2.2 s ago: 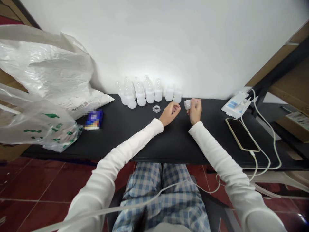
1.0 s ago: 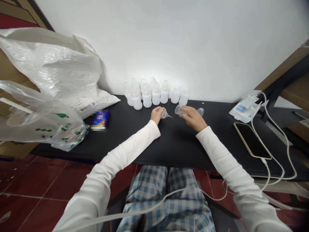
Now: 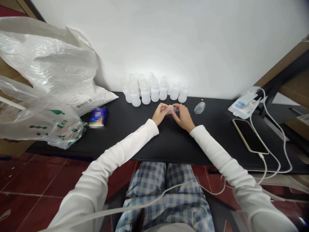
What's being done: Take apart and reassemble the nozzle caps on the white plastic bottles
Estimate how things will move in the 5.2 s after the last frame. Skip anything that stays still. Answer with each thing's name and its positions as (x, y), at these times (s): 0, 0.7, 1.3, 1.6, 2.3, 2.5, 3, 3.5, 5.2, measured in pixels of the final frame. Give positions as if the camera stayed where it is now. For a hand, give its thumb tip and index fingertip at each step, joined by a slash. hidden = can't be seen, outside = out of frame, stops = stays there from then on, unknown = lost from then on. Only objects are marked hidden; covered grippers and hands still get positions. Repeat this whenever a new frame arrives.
translucent screw ring: (170, 110) (167, 109) (163, 108) (166, 112) (165, 110) stops
clear nozzle tip: (174, 110) (173, 112) (186, 110) (187, 108) (185, 110) (186, 111) hidden hidden (187, 111)
white plastic bottle: (136, 98) (136, 98) (136, 98) (136, 98) (134, 94) (133, 95) (167, 108) (161, 110) (153, 104)
clear dome cap: (134, 84) (134, 84) (134, 84) (134, 84) (133, 82) (129, 84) (182, 108) (176, 112) (193, 106)
translucent screw ring: (134, 90) (134, 90) (134, 90) (134, 90) (133, 88) (131, 89) (178, 108) (172, 111) (163, 102)
right hand: (173, 111)/(174, 106) (175, 113)/(170, 114) (185, 110)/(185, 108) (185, 108)/(185, 107) (183, 108)/(183, 108) (183, 108)/(182, 108) (187, 103)/(183, 110) (175, 115)/(173, 111) (200, 97)/(190, 101)

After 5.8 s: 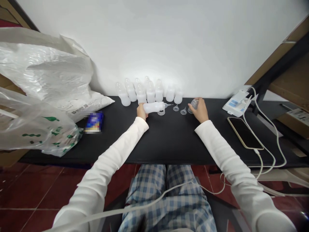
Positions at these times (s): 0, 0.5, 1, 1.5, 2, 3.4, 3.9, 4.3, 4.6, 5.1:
white plastic bottle: (152, 108) (157, 111) (163, 114) (161, 107) (156, 108) (169, 96) stops
translucent screw ring: (162, 106) (170, 109) (173, 114) (171, 103) (169, 108) hidden (168, 108) (154, 108) (150, 111) (153, 114)
clear nozzle tip: (168, 105) (175, 108) (175, 106) (176, 103) (174, 108) hidden (173, 108) (169, 109) (171, 111) (171, 112)
right hand: (187, 104)/(192, 100) (173, 111)/(173, 103) (171, 111)/(169, 110) (172, 108)/(174, 101) (172, 111)/(172, 110) (181, 102)/(183, 97) (171, 109)/(172, 107) (170, 112)/(168, 111) (172, 111)/(170, 106) (177, 108)/(175, 108)

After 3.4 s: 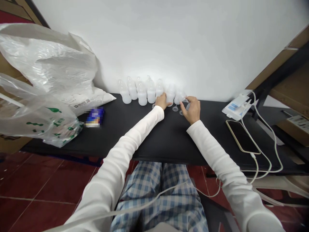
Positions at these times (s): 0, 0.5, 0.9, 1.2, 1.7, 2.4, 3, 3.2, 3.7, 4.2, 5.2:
translucent screw ring: hidden (167, 107) (153, 106) (150, 109) (152, 112) stops
white plastic bottle: (142, 97) (142, 97) (142, 97) (142, 97) (142, 97) (158, 101) (166, 109) (164, 110) (156, 106) (173, 102) (211, 93)
clear dome cap: (141, 85) (141, 85) (141, 85) (141, 85) (141, 85) (175, 98) (183, 112) (182, 110) (173, 109) (173, 113) (170, 116)
translucent screw ring: (141, 90) (141, 90) (141, 90) (141, 90) (141, 91) (169, 99) (179, 111) (178, 110) (169, 108) (170, 113) (170, 117)
left hand: (173, 103)/(168, 97) (168, 109)/(169, 102) (149, 98)/(157, 107) (153, 110)/(149, 106) (147, 103)/(141, 96) (155, 106)/(152, 97) (164, 116)/(162, 104) (163, 116)/(159, 104) (149, 98)/(148, 107) unknown
right hand: (181, 103)/(184, 98) (170, 108)/(172, 106) (169, 112)/(168, 110) (172, 111)/(170, 106) (177, 108)/(175, 108) (183, 104)/(178, 100) (188, 102)/(178, 109) (186, 103)/(177, 107) (171, 112)/(166, 111) (172, 114)/(169, 108) (204, 94)/(216, 90)

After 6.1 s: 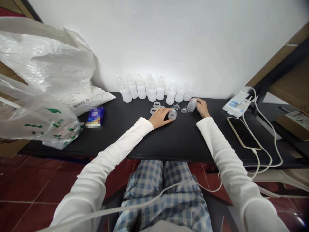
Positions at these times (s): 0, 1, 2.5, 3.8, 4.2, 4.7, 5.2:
clear dome cap: (172, 114) (177, 107) (169, 107) (194, 102) stops
translucent screw ring: (172, 115) (173, 108) (157, 108) (167, 106) (165, 111) (154, 107) (165, 115)
clear nozzle tip: hidden hidden (160, 109) (168, 105) (168, 110) (178, 110) (177, 111)
left hand: (172, 119)/(173, 110) (171, 108)/(169, 112) (158, 99)/(153, 109) (168, 109)/(164, 109) (167, 106)/(166, 109) (157, 107)/(153, 105) (165, 119)/(159, 119)
right hand: (197, 101)/(192, 101) (177, 103)/(175, 109) (171, 110)/(167, 107) (168, 111)/(169, 106) (169, 113)/(168, 112) (179, 111)/(176, 109) (178, 109)/(175, 110)

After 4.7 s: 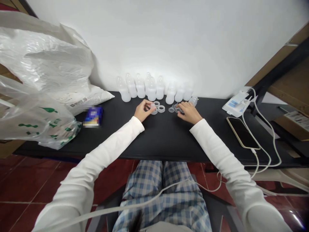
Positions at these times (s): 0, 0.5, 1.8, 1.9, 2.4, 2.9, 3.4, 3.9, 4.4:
translucent screw ring: (153, 106) (164, 114) (159, 113) stops
white plastic bottle: (152, 93) (152, 93) (150, 90) (150, 91) (170, 110) (165, 112) (157, 105) (153, 100) (153, 98)
clear dome cap with ring and nozzle: (152, 83) (152, 83) (150, 80) (151, 81) (181, 113) (178, 114) (172, 107) (173, 107) (172, 114)
left hand: (157, 107)/(152, 104) (164, 118)/(159, 119) (155, 95)/(148, 92) (154, 96)/(148, 91) (162, 111)/(166, 105) (160, 109)/(162, 105) (146, 96)/(153, 101) (139, 93)/(146, 98) (138, 92)/(146, 97)
right hand: (179, 111)/(176, 109) (178, 109)/(175, 109) (177, 108)/(174, 109) (177, 108)/(173, 106) (181, 102)/(175, 108) (181, 105)/(175, 110) (170, 112)/(171, 102) (172, 109)/(172, 104) (170, 115)/(169, 108)

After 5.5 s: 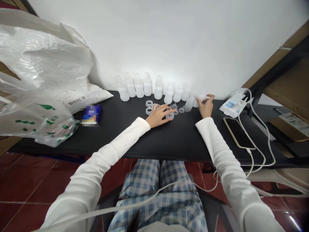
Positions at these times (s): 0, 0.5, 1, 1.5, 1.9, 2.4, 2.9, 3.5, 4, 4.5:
white plastic bottle: (201, 97) (193, 97) hidden hidden hidden hidden hidden hidden hidden hidden
clear dome cap with ring and nozzle: (170, 116) (169, 113) (165, 107) (167, 106) (173, 107) (168, 108) (166, 108) (168, 106) (166, 107) (170, 106)
left hand: (170, 118)/(175, 110) (171, 116)/(170, 107) (166, 111)/(167, 101) (168, 112)/(164, 97) (169, 110)/(168, 107) (166, 105)/(161, 109) (164, 103)/(159, 109) (166, 104)/(163, 107) (163, 103)/(159, 107) (166, 103)/(164, 108)
right hand: (197, 98)/(206, 95) (199, 95)/(197, 98) (210, 94)/(194, 100) (166, 108)/(167, 102) (176, 103)/(175, 103) (167, 107)/(170, 108) (163, 113)/(163, 106) (166, 109)/(168, 103) (165, 111)/(163, 107) (167, 108)/(169, 102)

